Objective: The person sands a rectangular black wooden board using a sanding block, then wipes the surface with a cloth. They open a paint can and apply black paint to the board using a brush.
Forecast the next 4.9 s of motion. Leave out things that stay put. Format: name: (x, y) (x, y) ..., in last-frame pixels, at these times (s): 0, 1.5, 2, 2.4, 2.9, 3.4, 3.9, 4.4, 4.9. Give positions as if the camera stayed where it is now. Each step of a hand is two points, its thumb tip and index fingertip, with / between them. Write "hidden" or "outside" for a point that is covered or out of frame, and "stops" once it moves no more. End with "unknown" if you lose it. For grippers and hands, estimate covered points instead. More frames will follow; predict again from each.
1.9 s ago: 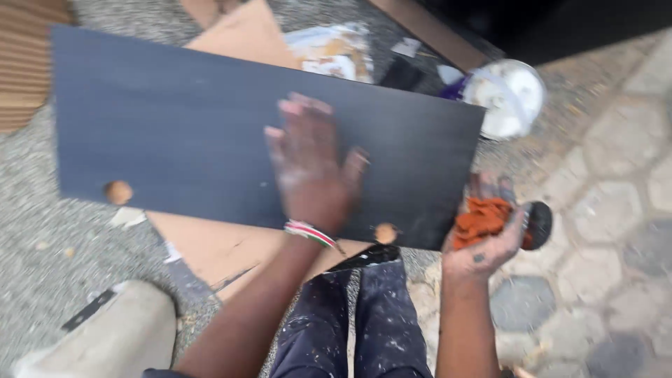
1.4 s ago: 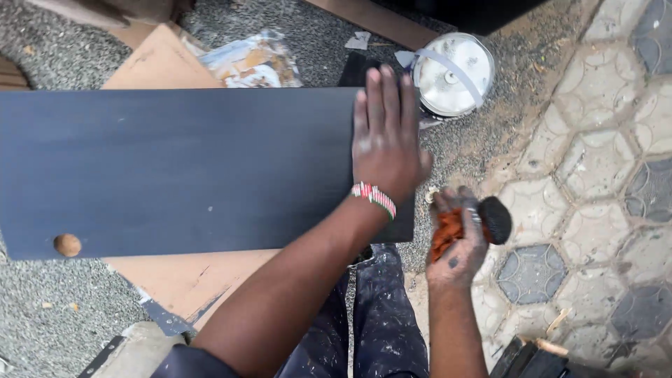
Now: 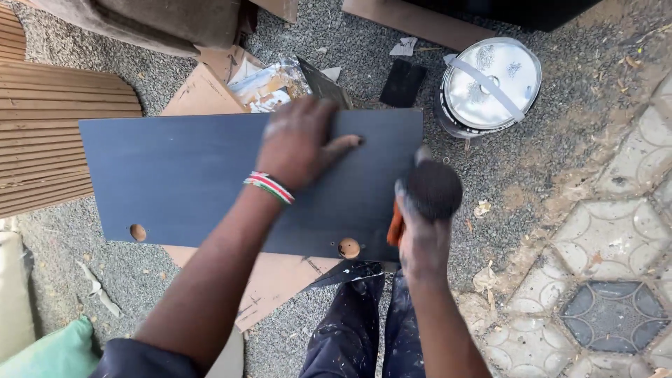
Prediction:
black rectangular wooden board: (257, 184) (211, 185) (211, 185) (211, 185) (194, 190) (205, 187) (235, 187) stops
orange cloth dauber with black head: (425, 200) (489, 188) (464, 43) (313, 107) (286, 105) (263, 114) (92, 284) (86, 155) (393, 81)
left hand: (359, 140)/(336, 109) (393, 168)/(368, 112) (136, 165)/(127, 148) (295, 214)/(282, 187) (149, 191)/(102, 188) (124, 210)/(129, 197) (119, 272)/(131, 250) (117, 265)/(121, 251) (186, 202)/(174, 168)
right hand: (397, 191)/(424, 158) (459, 175)/(456, 194) (492, 86)/(490, 85) (332, 115)/(323, 103) (294, 108)/(289, 91) (275, 125)/(271, 119) (112, 286)/(89, 271) (103, 151)/(79, 141) (391, 90)/(401, 94)

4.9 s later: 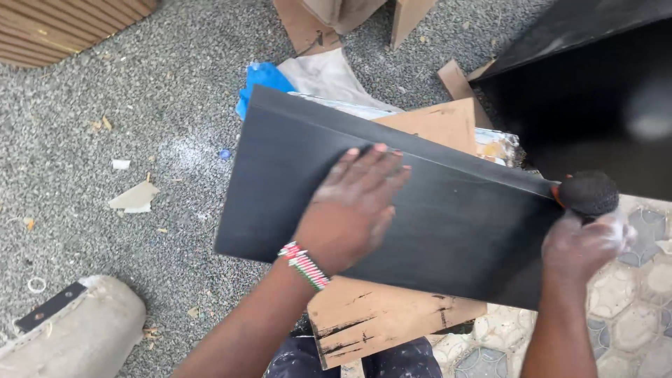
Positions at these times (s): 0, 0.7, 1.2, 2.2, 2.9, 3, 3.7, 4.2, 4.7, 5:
orange cloth dauber with black head: (584, 195) (533, 224) (591, 278) (469, 200) (475, 204) (475, 204) (619, 277) (403, 122) (419, 113) (456, 100)
dark sandpaper sheet: hidden hidden (452, 156) (452, 156) (444, 154) (444, 153) (502, 275) (519, 226) (496, 221) (493, 201)
left hand: (390, 210)/(409, 172) (423, 238)/(399, 191) (602, 317)/(606, 289) (476, 199)/(470, 197) (483, 207)/(474, 205) (485, 206)/(473, 201) (636, 286)/(607, 273) (425, 134)/(410, 122) (440, 120)/(418, 123) (470, 116)/(448, 114)
right hand: (574, 199)/(589, 209) (519, 231)/(536, 227) (584, 278)/(588, 272) (441, 177)/(431, 172) (427, 172)/(427, 166) (428, 173)/(427, 169) (524, 298)/(521, 295) (520, 249)/(541, 233) (483, 231)/(500, 218) (467, 188)/(472, 203)

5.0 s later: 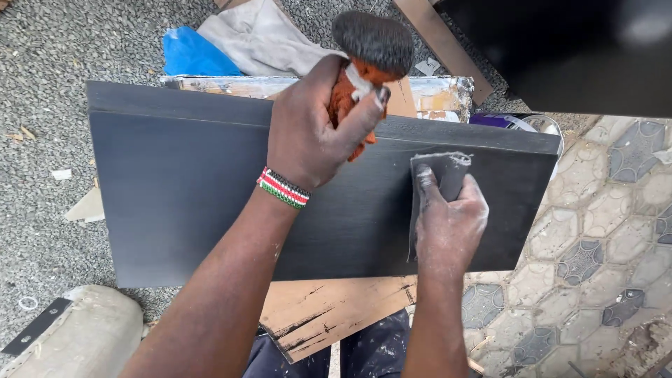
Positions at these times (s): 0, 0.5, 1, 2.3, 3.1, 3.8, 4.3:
orange cloth dauber with black head: (363, 73) (371, 79) (301, 48) outside (152, 349) (189, 326) (159, 332)
dark sandpaper sheet: (439, 189) (416, 171) (390, 190) (330, 152) (280, 316) (223, 314) (238, 325)
left hand: (381, 95)/(361, 92) (386, 105)/(357, 90) (330, 67)/(333, 70) outside (159, 357)/(165, 333) (191, 328)/(200, 345) (154, 338)/(171, 307)
right hand: (416, 168)/(426, 183) (389, 166)/(398, 171) (412, 262)/(371, 254) (301, 172)/(303, 165) (279, 340)/(299, 275) (239, 350)/(226, 310) (252, 320)/(256, 263)

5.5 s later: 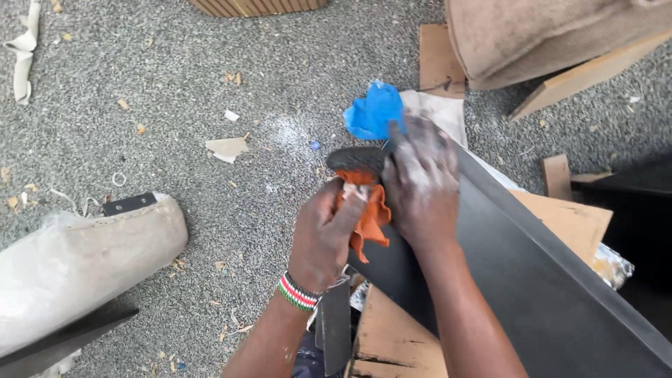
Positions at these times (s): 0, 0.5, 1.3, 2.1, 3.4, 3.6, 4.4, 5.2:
orange cloth dauber with black head: (360, 191) (275, 202) (278, 173) (299, 281) (350, 131) (344, 135) (260, 252) (496, 330)
dark sandpaper sheet: (334, 325) (334, 325) (334, 325) (329, 294) (406, 124) (448, 154) (352, 328) (348, 330)
left hand: (362, 191)/(360, 216) (272, 200)/(295, 211) (278, 176)/(289, 198) (289, 268)/(312, 274) (340, 137)/(347, 165) (333, 130)/(370, 132) (266, 251)/(279, 233) outside/(470, 352)
right hand: (384, 156)/(394, 122) (309, 239)/(312, 216) (338, 210)/(347, 167) (308, 333)/(329, 290) (406, 132)/(430, 138) (429, 154)/(455, 156) (353, 284)/(362, 277) (463, 331)/(470, 317)

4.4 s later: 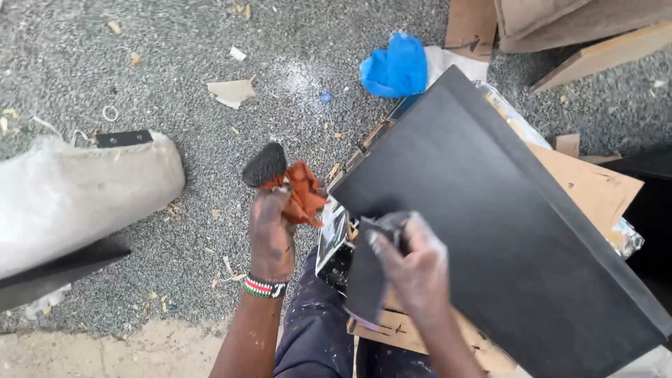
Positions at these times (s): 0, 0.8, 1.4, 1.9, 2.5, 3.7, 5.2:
black rectangular wooden board: (504, 236) (504, 236) (478, 220) (618, 260) (523, 242) (579, 289) (579, 289)
orange cloth dauber with black head: (284, 184) (509, 284) (590, 346) outside (602, 328) outside (564, 365)
round metal paint can lid: hidden (609, 328) (609, 328) (609, 328) (609, 328) (517, 355) (519, 330)
left hand: (291, 183)/(303, 167) (479, 330)/(487, 299) (569, 262)/(596, 217) outside (519, 356)/(536, 361) (505, 329)/(493, 319) (571, 344)/(569, 335)
right hand: (377, 226)/(386, 221) (477, 282)/(484, 270) (611, 337)/(584, 331) outside (598, 311)/(588, 320) outside (579, 365)/(564, 349)

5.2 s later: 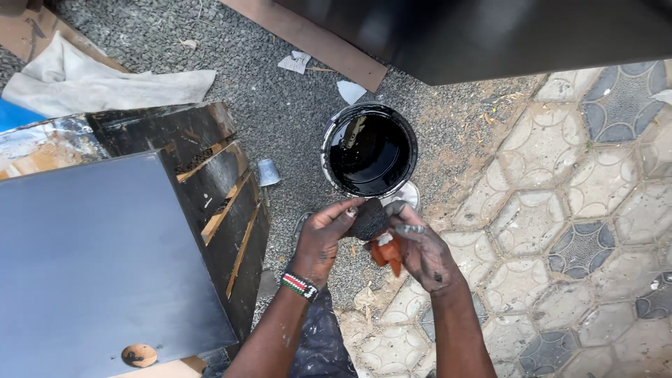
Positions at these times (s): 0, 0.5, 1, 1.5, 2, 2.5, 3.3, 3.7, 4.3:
black rectangular wooden board: (58, 278) (58, 278) (58, 278) (58, 278) (58, 278) (58, 278) outside outside outside
orange cloth dauber with black head: (378, 233) (384, 189) (367, 139) (366, 155) (359, 180) (357, 170) (271, 235) (218, 184) (206, 181)
left hand: (357, 210)/(361, 196) (325, 194)/(332, 182) (338, 192)/(327, 175) (325, 181)/(321, 169) (318, 178)/(325, 170) (314, 181)/(322, 171) (174, 169)/(132, 115) (115, 146)/(121, 161) (76, 147)/(118, 153)
right hand: (386, 222)/(383, 208) (382, 184)/(389, 170) (365, 140)/(368, 129) (371, 150)/(364, 147) (355, 164)/(352, 169) (353, 165)/(355, 163) (267, 230)/(274, 206) (211, 189)/(211, 178) (209, 186)/(208, 180)

